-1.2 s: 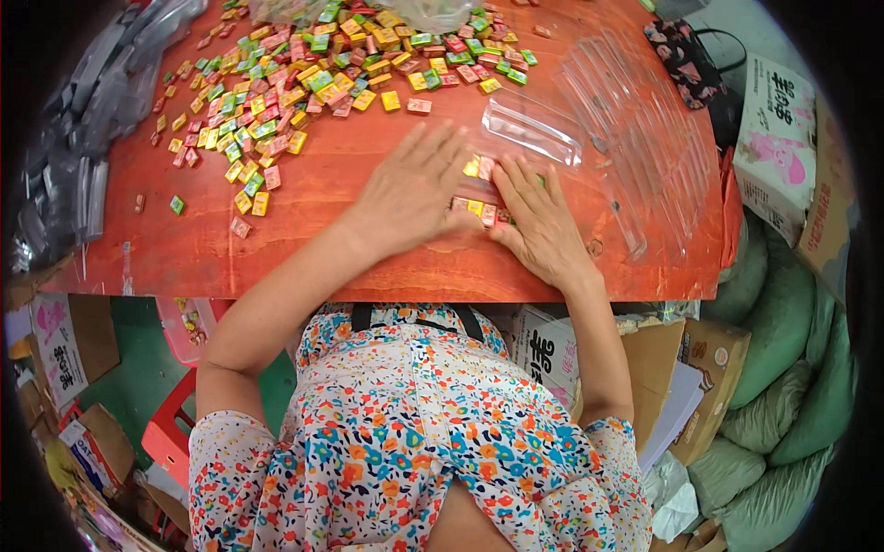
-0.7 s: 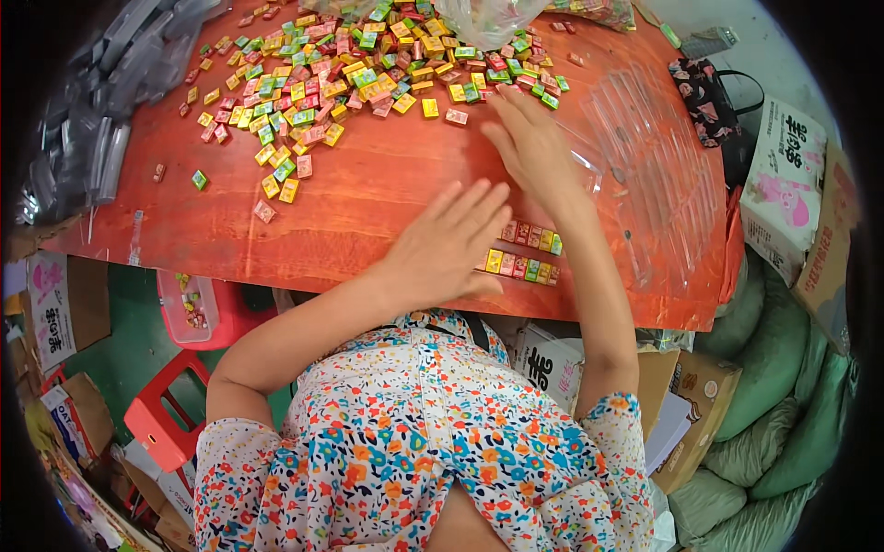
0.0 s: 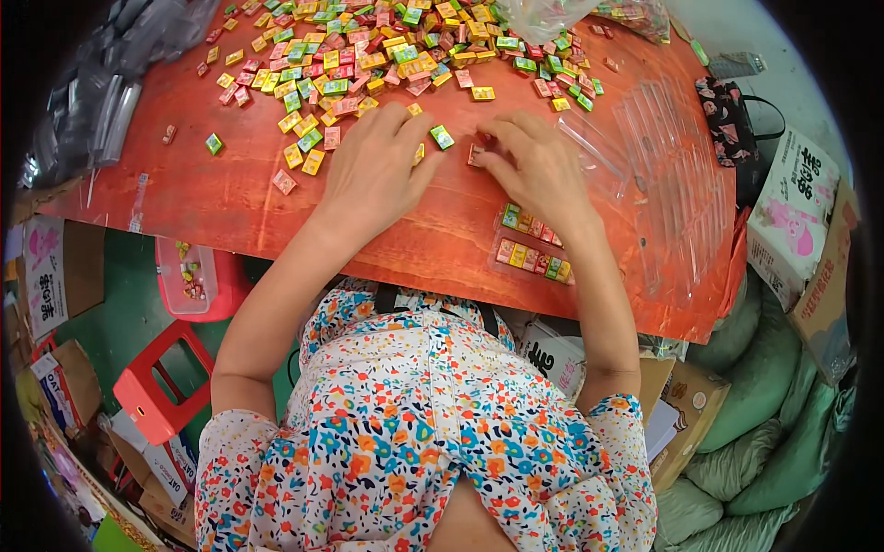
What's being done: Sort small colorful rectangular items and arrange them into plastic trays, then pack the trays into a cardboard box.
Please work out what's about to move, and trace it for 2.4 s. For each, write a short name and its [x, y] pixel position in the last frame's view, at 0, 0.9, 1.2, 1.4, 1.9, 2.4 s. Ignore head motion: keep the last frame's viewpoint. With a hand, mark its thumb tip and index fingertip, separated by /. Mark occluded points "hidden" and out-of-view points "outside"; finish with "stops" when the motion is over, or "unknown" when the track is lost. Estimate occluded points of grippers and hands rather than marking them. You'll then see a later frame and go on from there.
green wrapped candy: [442, 137] [452, 154] stops
yellow wrapped candy: [482, 94] [482, 94] [487, 101] [507, 138] [499, 152] [499, 152]
yellow wrapped candy: hidden hidden hidden hidden [391, 189] [402, 163]
left hand: [431, 151]/[424, 129] [413, 166]/[412, 141] [419, 166]/[422, 146] [431, 165]/[433, 144] [380, 166]/[381, 143] [397, 171]/[411, 143]
right hand: [488, 151]/[489, 124] [500, 131]/[504, 108] [495, 109]/[491, 87] [511, 145]/[511, 123] [482, 117]/[485, 93] [499, 110]/[497, 83]

